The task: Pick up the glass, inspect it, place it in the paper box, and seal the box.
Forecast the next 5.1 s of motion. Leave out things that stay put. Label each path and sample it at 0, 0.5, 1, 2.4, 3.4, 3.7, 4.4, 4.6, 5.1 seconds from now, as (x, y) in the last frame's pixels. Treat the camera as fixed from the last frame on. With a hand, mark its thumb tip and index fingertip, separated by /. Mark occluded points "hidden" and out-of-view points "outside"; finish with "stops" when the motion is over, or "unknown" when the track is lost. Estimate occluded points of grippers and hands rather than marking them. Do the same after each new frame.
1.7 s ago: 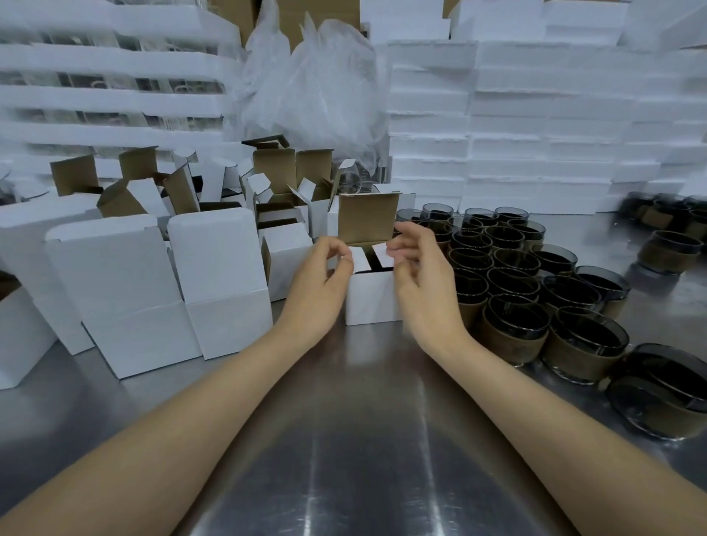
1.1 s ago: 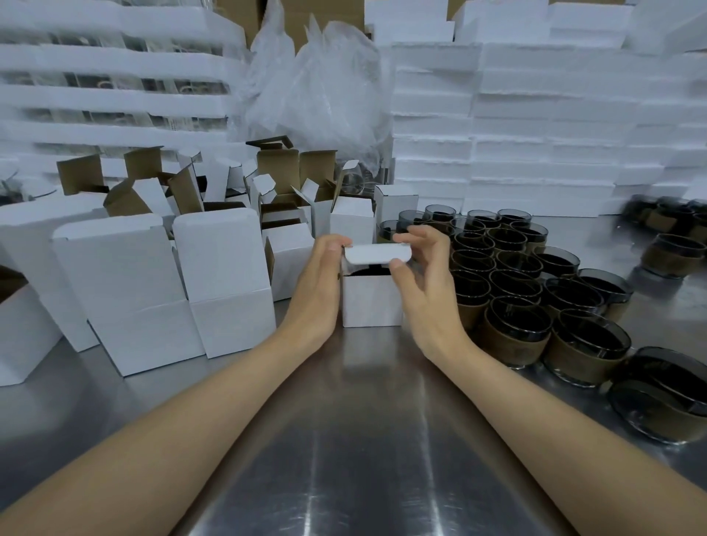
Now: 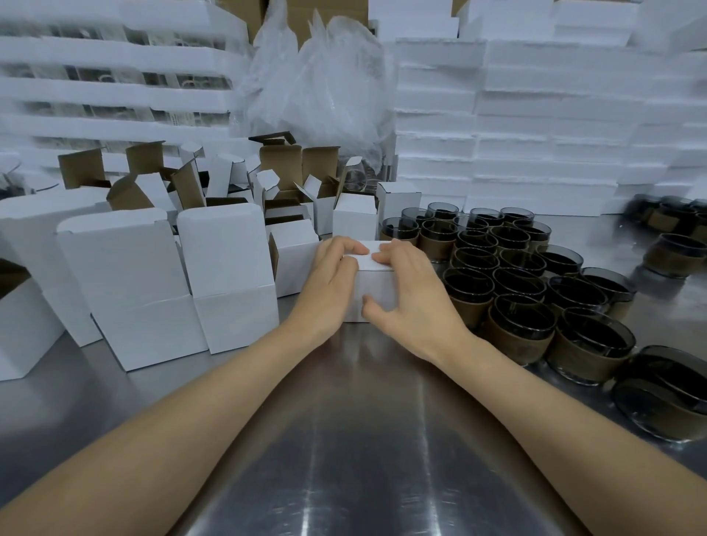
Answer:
small white paper box: (371, 282) (370, 266) (421, 167) (403, 167) stops
small white paper box: (355, 217) (355, 217) (355, 217) (355, 217) (340, 206) (364, 247) (388, 268) (377, 265) (361, 233)
smoked glass with brown sleeve: (468, 296) (468, 296) (468, 296) (468, 296) (468, 296) (468, 296) (425, 288) (414, 286) (389, 282)
left hand: (345, 261)/(367, 254) (376, 258)/(337, 215) (353, 244)/(369, 249) (346, 266)/(365, 267) (352, 249)/(326, 219) (367, 245)/(339, 233) (352, 238)/(346, 282) (346, 240)/(349, 286) (359, 283)/(368, 268)
right hand: (364, 298)/(374, 262) (363, 306)/(376, 241) (409, 211)/(443, 142) (369, 255)/(353, 265) (342, 234)/(348, 231) (360, 261)/(362, 260) (416, 263)/(414, 253) (425, 278)/(425, 264) (380, 309)/(389, 260)

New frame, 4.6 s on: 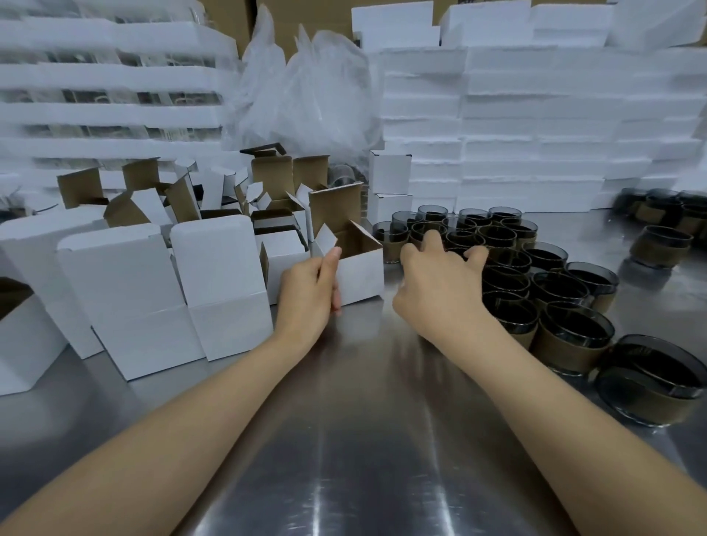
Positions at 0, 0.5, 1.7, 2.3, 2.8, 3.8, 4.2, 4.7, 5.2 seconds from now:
small white paper box: (351, 269) (326, 232) stops
smoked glass with brown sleeve: (400, 288) (377, 284) (371, 264) (364, 269) (372, 258) (371, 248) (374, 249) (374, 252) (369, 255)
left hand: (335, 246)/(340, 290) (350, 287)/(358, 272) (377, 290)/(348, 241) (364, 294)/(364, 251) (375, 284)/(353, 236) (363, 271)/(353, 218) (372, 262)/(358, 225) (373, 271)/(359, 234) (366, 282)/(346, 242)
right hand: (413, 279)/(412, 266) (372, 312)/(379, 264) (373, 294)/(379, 233) (349, 297)/(365, 234) (377, 285)/(383, 234) (367, 280)/(393, 236) (384, 259)/(390, 229) (388, 258)/(386, 231) (377, 263)/(381, 232)

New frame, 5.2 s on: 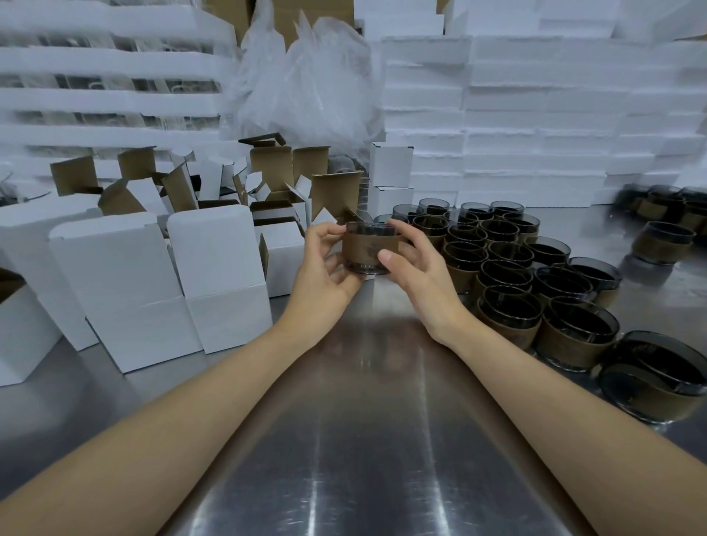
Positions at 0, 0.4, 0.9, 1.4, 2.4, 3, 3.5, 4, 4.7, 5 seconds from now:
small white paper box: (328, 220) (328, 220) (328, 220) (344, 239) (330, 228) (330, 228) (330, 228) (346, 252) (356, 260) (364, 266)
smoked glass with brown sleeve: (370, 248) (374, 251) (392, 241) (386, 241) (378, 238) (369, 233) (379, 235) (378, 236) (380, 223) (373, 225)
left hand: (367, 275)/(347, 234) (380, 288)/(366, 226) (379, 271)/(355, 215) (356, 276)/(358, 245) (380, 266)/(359, 216) (382, 261)/(373, 231) (359, 268)/(350, 208) (352, 275)/(347, 226) (342, 247)/(334, 216) (349, 249)/(342, 211)
right hand: (378, 255)/(383, 224) (373, 287)/(381, 229) (386, 243)/(401, 218) (396, 232)/(387, 236) (383, 241)/(391, 212) (367, 247)/(386, 202) (382, 236)/(392, 217) (385, 241)/(384, 220) (373, 236)/(393, 225) (376, 246)/(386, 225)

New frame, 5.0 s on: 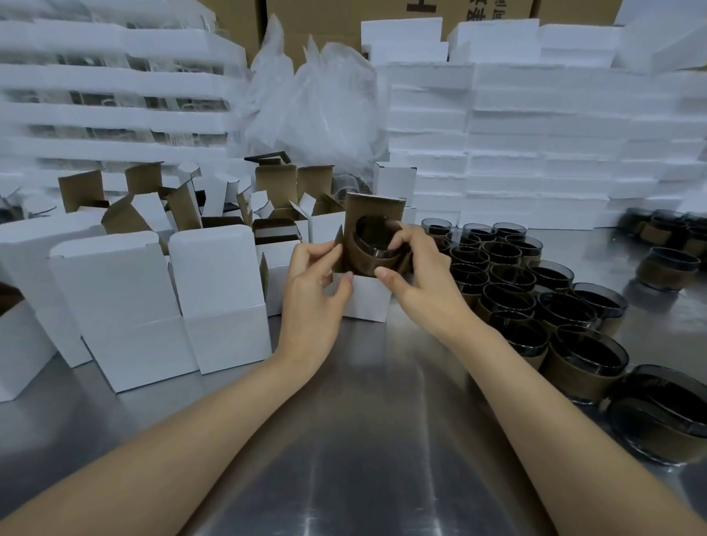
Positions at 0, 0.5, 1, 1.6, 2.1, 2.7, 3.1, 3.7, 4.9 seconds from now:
small white paper box: (365, 290) (364, 292) (363, 290) (364, 297) (364, 297) (364, 290) (350, 270) (343, 236) (375, 224)
smoked glass with brown sleeve: (374, 246) (364, 267) hidden hidden hidden hidden hidden hidden hidden
left hand: (350, 270)/(344, 232) (352, 274)/(348, 246) (343, 266)/(355, 263) (347, 268)/(336, 244) (345, 260)/(352, 260) (345, 269)/(345, 248) (343, 272)/(339, 258) (351, 281)/(349, 263) (355, 285)/(365, 285)
right hand: (378, 268)/(388, 247) (386, 273)/(372, 267) (391, 262)/(375, 255) (383, 259)/(379, 248) (384, 265)/(380, 255) (383, 269)/(377, 271) (348, 301)/(363, 247) (363, 243)/(362, 211) (365, 254)/(353, 222)

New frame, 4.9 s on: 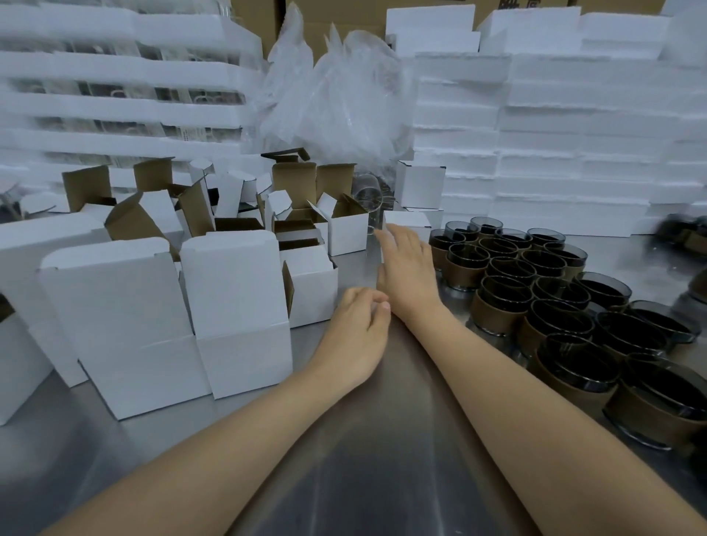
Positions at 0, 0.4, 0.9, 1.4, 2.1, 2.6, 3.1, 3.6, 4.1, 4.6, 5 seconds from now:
small white paper box: (407, 230) (442, 241) stops
small white paper box: (309, 284) (309, 284) (356, 265) (412, 319) (411, 313) (377, 286) (364, 282) stops
smoked glass with brown sleeve: (500, 305) (500, 305) (500, 305) (500, 305) (500, 305) (456, 307) (412, 308) (406, 283) (400, 282) (402, 280) (401, 276)
left hand: (384, 297)/(394, 297) (365, 293)/(382, 318) (391, 306)/(391, 339) (409, 286)/(367, 260) (384, 277)/(361, 252) (364, 294)/(332, 239) (404, 337)/(389, 277) (404, 311)/(387, 263) (386, 306)/(388, 262) (389, 324)/(405, 287) (389, 317)/(400, 271)
right hand: (391, 261)/(378, 226) (361, 263)/(346, 244) (377, 272)/(378, 265) (431, 282)/(407, 284) (416, 282)/(412, 311) (453, 305)/(452, 245) (419, 320)/(412, 256) (400, 309)/(429, 257) (387, 310)/(428, 255) (370, 321)/(416, 251) (370, 318)/(418, 246)

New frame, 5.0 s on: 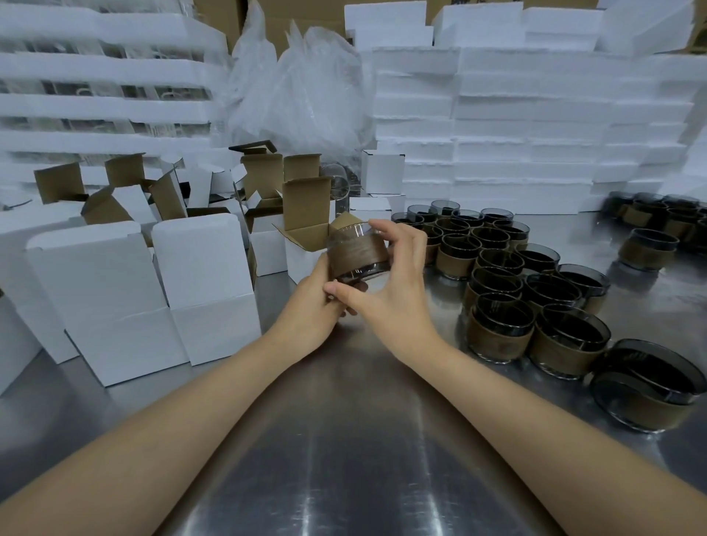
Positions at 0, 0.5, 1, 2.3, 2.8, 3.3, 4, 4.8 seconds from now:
small white paper box: (309, 251) (309, 251) (309, 251) (309, 251) (309, 251) (309, 251) (345, 277) (357, 291)
smoked glass with brown sleeve: (358, 252) (356, 250) (357, 244) (369, 247) (366, 254) (358, 253) (377, 234) (355, 262)
left hand: (349, 289)/(356, 247) (353, 270)/(340, 222) (359, 272)/(331, 208) (362, 277)/(336, 217) (378, 280)/(371, 248) (356, 289)/(347, 231) (342, 265)/(348, 258) (366, 274)/(357, 268)
right hand: (328, 288)/(366, 222) (348, 272)/(381, 238) (375, 266)/(349, 244) (378, 243)/(375, 238) (356, 260)/(379, 230) (332, 287)/(364, 225) (377, 223)/(388, 225) (367, 263)/(364, 273)

